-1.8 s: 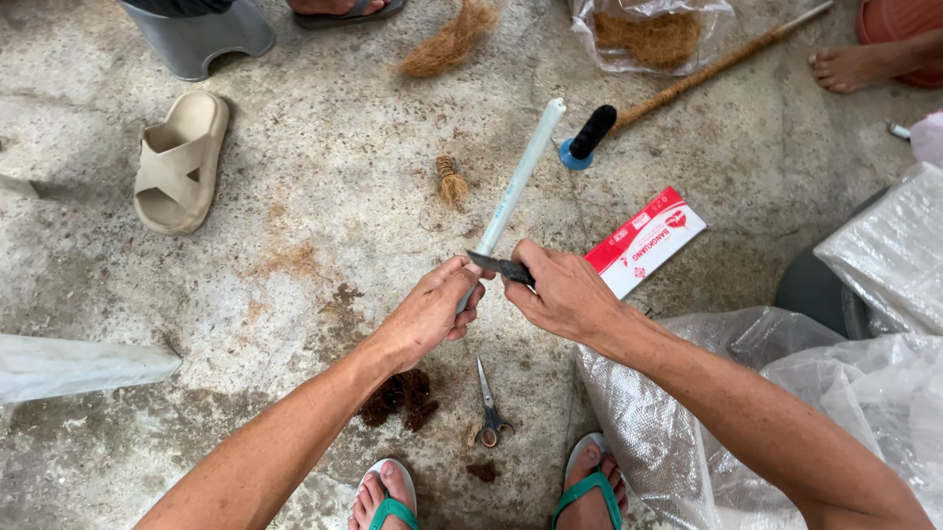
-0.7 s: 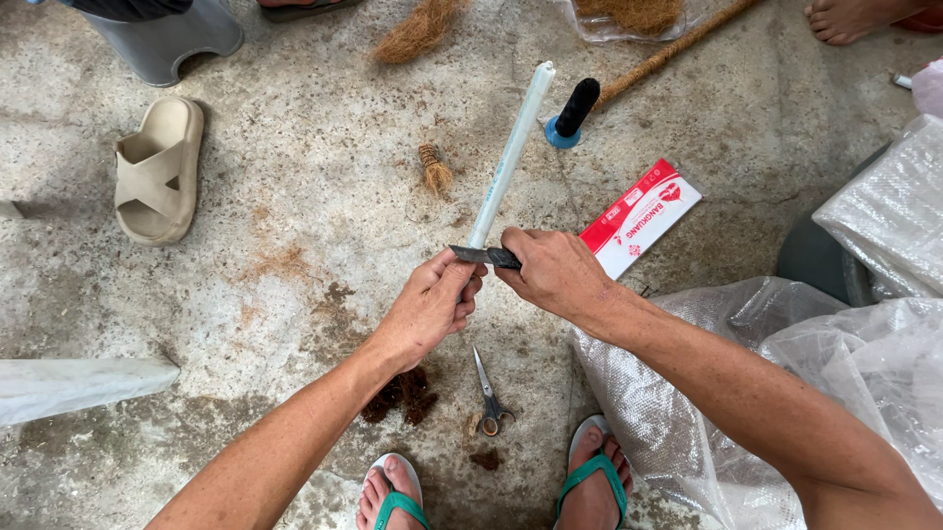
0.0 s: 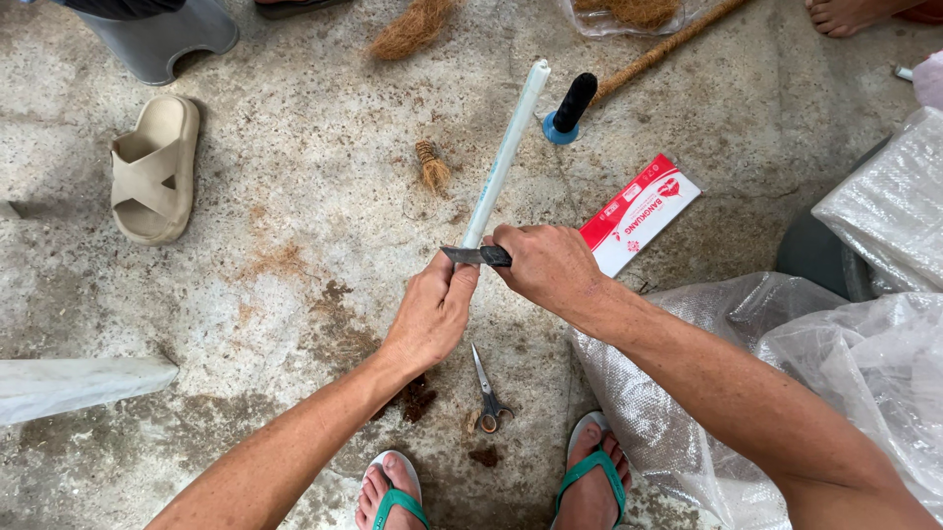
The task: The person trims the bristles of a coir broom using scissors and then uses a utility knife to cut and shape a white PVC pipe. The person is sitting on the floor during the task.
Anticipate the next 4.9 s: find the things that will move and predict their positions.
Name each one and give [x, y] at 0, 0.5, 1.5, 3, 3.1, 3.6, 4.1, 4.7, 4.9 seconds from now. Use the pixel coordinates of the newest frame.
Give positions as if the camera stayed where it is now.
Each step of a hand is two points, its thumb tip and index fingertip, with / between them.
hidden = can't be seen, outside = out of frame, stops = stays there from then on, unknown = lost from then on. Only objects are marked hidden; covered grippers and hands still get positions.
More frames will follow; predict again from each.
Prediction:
white PVC pipe: [495, 177] [491, 179] [445, 169] [455, 176] [451, 169] [448, 170] [469, 156] [510, 169] [520, 171]
black utility knife: [497, 256] [498, 253] [508, 241] [488, 254] [483, 253] [479, 254] [526, 226] [522, 264] [522, 261]
left hand: [473, 262]/[475, 275] [478, 262]/[476, 283] [445, 242]/[453, 251] [474, 243]/[470, 251] [473, 241]/[469, 250] [484, 255]/[473, 251] [476, 252]/[481, 244] [486, 263]/[500, 259] [497, 268]/[506, 265]
right hand: [489, 253]/[511, 252] [498, 241]/[506, 236] [518, 249]/[489, 228] [507, 263]/[483, 234] [505, 272]/[479, 233] [512, 289]/[481, 234] [529, 253]/[511, 240] [504, 254]/[535, 255] [510, 250]/[534, 248]

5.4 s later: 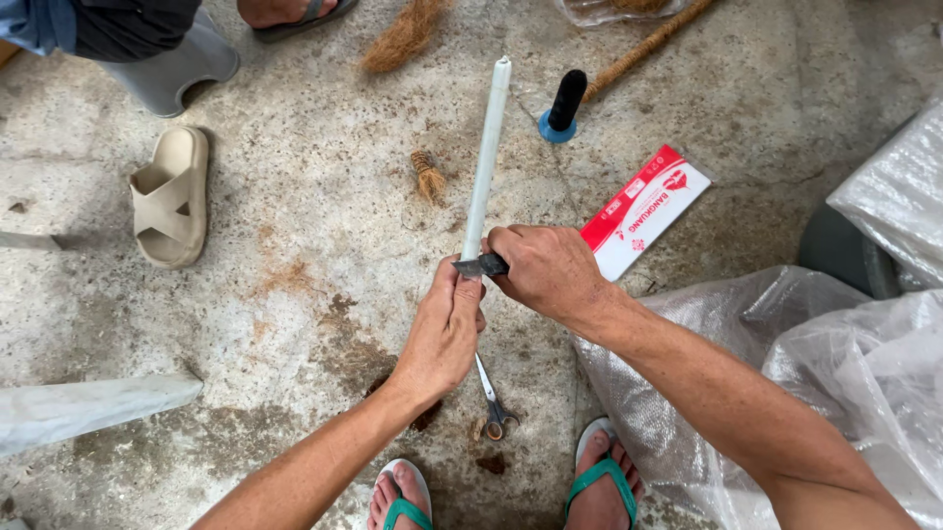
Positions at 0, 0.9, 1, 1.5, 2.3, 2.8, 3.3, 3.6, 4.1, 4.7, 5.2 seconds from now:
white PVC pipe: [480, 191] [460, 241] [466, 240] [495, 230] [500, 229] [491, 236] [497, 238] [494, 225] [504, 220] [496, 223] [486, 224]
black utility knife: [494, 265] [487, 282] [492, 284] [513, 286] [514, 286] [515, 280] [520, 298] [523, 284] stops
left hand: [474, 275]/[483, 277] [473, 296]/[479, 310] [477, 296]/[482, 309] [492, 290]/[497, 279] [496, 290]/[507, 293] [493, 294]/[506, 304] [492, 287]/[498, 290] [492, 280]/[507, 279] [500, 281]/[514, 289] [499, 282]/[512, 283] [493, 281]/[501, 280]
right hand: [487, 262]/[502, 251] [493, 270]/[504, 271] [499, 281]/[510, 283] [515, 277]/[524, 274] [516, 282]/[527, 279] [517, 272]/[529, 272] [522, 299]/[533, 294] [532, 286]/[537, 276] [532, 271]/[542, 270] stops

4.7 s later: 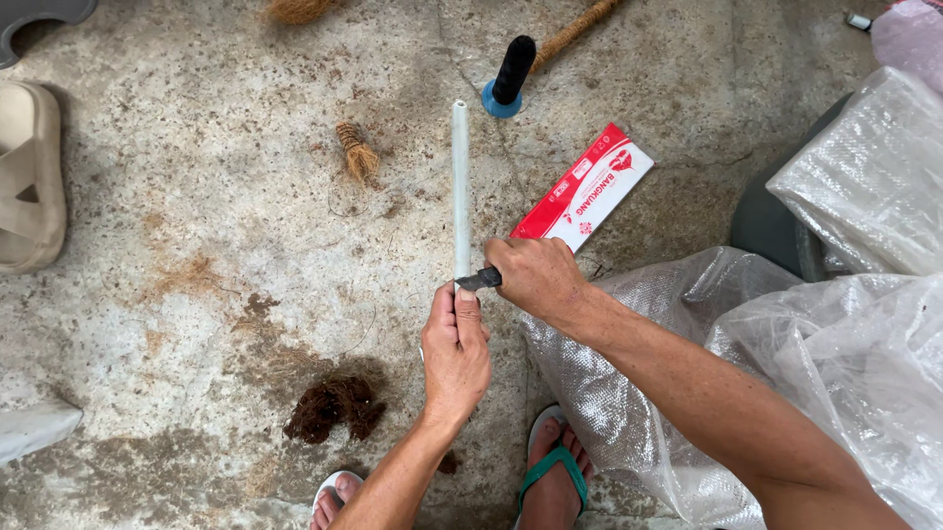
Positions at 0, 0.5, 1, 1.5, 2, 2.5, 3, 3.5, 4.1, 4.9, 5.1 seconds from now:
white PVC pipe: [463, 222] [452, 223] [449, 223] [441, 210] [490, 216] [485, 224] [480, 232] [492, 225] [494, 232] [507, 239] [515, 236]
black utility knife: [489, 277] [486, 278] [488, 278] [539, 273] [507, 286] [504, 286] [502, 290] [512, 295] [508, 292] [521, 297] [520, 296]
left hand: [468, 291]/[479, 288] [462, 290]/[467, 285] [449, 294]/[448, 285] [458, 281]/[479, 272] [491, 298]/[502, 290] [485, 298]/[494, 307] [486, 305]/[492, 313] [490, 298]/[493, 285] [496, 305]/[501, 290] [508, 306]/[511, 307] [508, 308]/[516, 295]
right hand: [489, 264]/[504, 263] [492, 267]/[506, 269] [520, 275]/[524, 275] [529, 272]/[541, 260] [511, 278]/[520, 271] [508, 269]/[522, 270] [510, 285]/[520, 283] [522, 291]/[531, 286] [512, 276]/[527, 279] [519, 299]/[534, 298] [522, 290]/[537, 288]

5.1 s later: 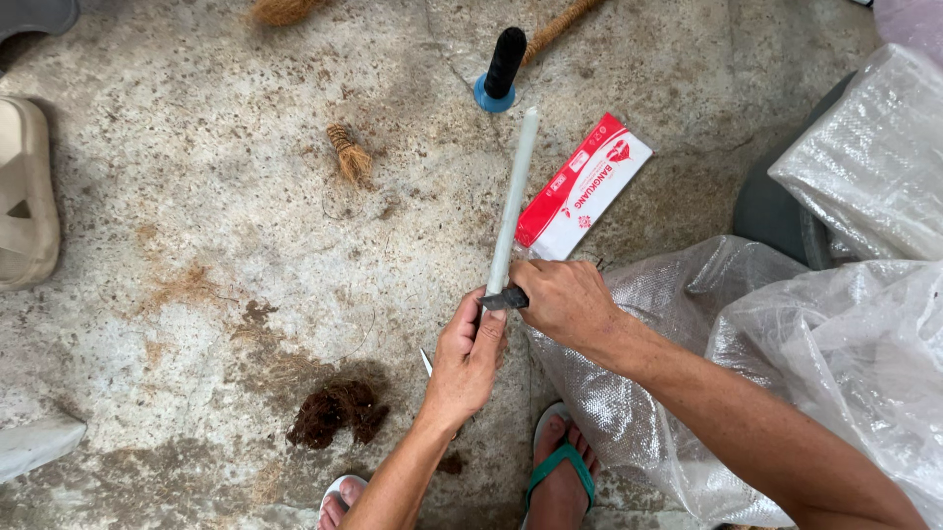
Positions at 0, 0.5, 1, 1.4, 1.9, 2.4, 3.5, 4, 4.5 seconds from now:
white PVC pipe: [505, 237] [500, 242] [508, 239] [497, 233] [487, 243] [505, 241] [503, 241] [533, 244] [506, 242]
black utility knife: [513, 297] [515, 297] [524, 299] [514, 300] [507, 305] [524, 303] [517, 298] [600, 232] [553, 296]
left hand: [500, 312]/[508, 297] [493, 312]/[508, 313] [489, 309]/[502, 308] [499, 312]/[493, 296] [498, 316]/[493, 318] [497, 308]/[498, 301] [503, 312]/[502, 297] [560, 345]/[554, 324] [503, 310]/[497, 296]
right hand: [514, 292]/[530, 289] [515, 292]/[524, 287] [526, 300]/[533, 291] [513, 299]/[526, 288] [509, 299]/[522, 291] [516, 311]/[533, 311] [525, 298]/[532, 289] [593, 242]/[601, 239] [545, 302]/[557, 291]

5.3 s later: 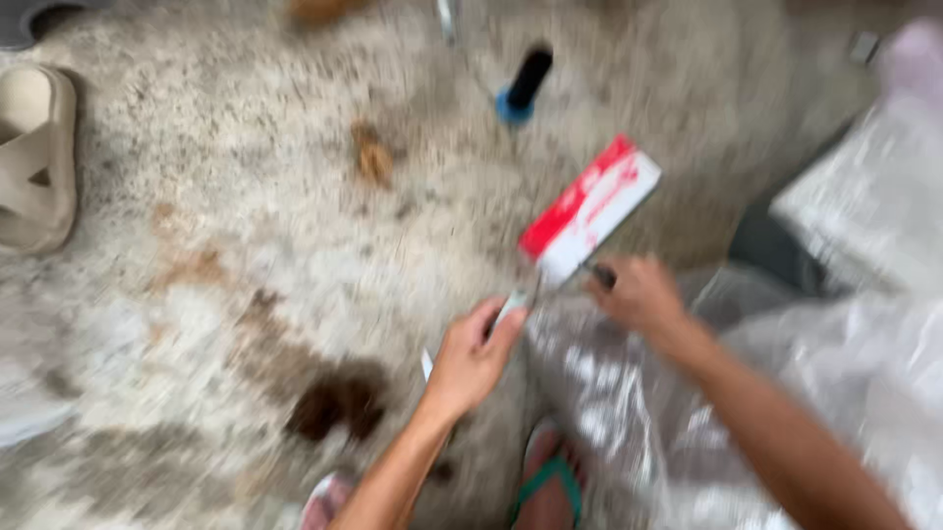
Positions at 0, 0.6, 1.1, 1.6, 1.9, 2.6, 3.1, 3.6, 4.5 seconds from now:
white PVC pipe: [505, 312] [512, 323] [503, 319] [506, 327] [512, 318] [507, 329] [521, 330] [525, 331] [547, 343]
black utility knife: [601, 275] [546, 313] [536, 315] [535, 317] [579, 280] [544, 316] [562, 318] [578, 298] [577, 287]
left hand: [530, 330]/[532, 325] [525, 326]/[528, 311] [516, 323]/[521, 314] [520, 329]/[523, 323] [524, 328]/[527, 319] [516, 332]/[527, 329] [534, 339]/[533, 328] [537, 340]/[539, 329] [550, 353]/[556, 344]
right hand: [587, 286]/[597, 280] [546, 314]/[557, 305] [543, 312]/[547, 302] [535, 306]/[548, 303] [561, 286]/[574, 285] [546, 318]/[553, 311] [557, 321]/[565, 312] [560, 306]/[577, 305] [563, 297]/[576, 299]

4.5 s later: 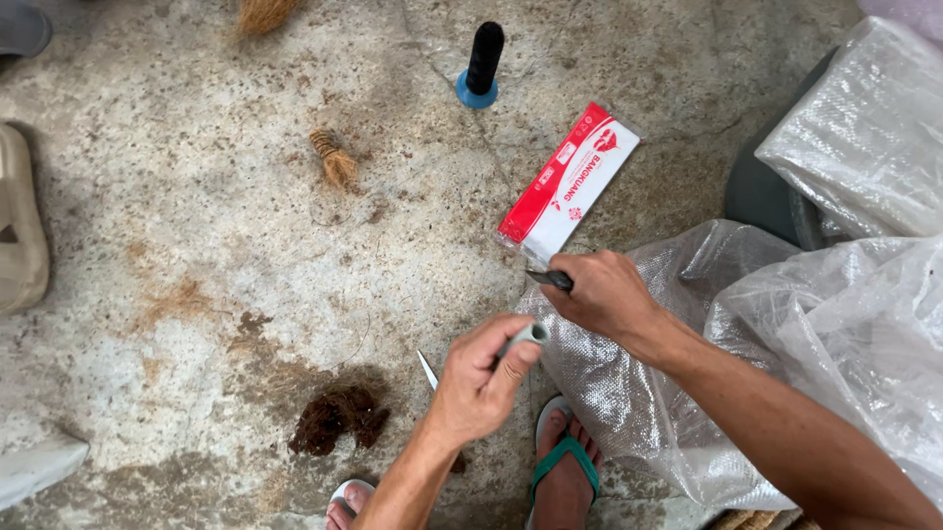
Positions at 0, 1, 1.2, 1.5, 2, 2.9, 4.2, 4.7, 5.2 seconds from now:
white PVC pipe: [525, 339] [511, 334] [505, 333] [510, 336] [507, 334] [497, 334] [495, 334] [507, 328] [504, 335]
black utility knife: [557, 280] [565, 298] [550, 330] [547, 334] [554, 326] [552, 322] [529, 329] [554, 323] [540, 336]
left hand: [527, 349]/[535, 339] [520, 347]/[524, 324] [515, 340]/[520, 320] [515, 344]/[522, 324] [517, 341]/[521, 330] [510, 338]/[513, 319] [508, 342]/[517, 329] [508, 341]/[516, 329] [512, 348]/[514, 333]
right hand: [543, 290]/[556, 291] [541, 303]/[558, 300] [538, 327]/[551, 320] [541, 330]/[552, 325] [540, 330]/[552, 322] [535, 329]/[548, 318] [516, 317]/[534, 315] [545, 324]/[550, 314] [529, 336]/[550, 325]

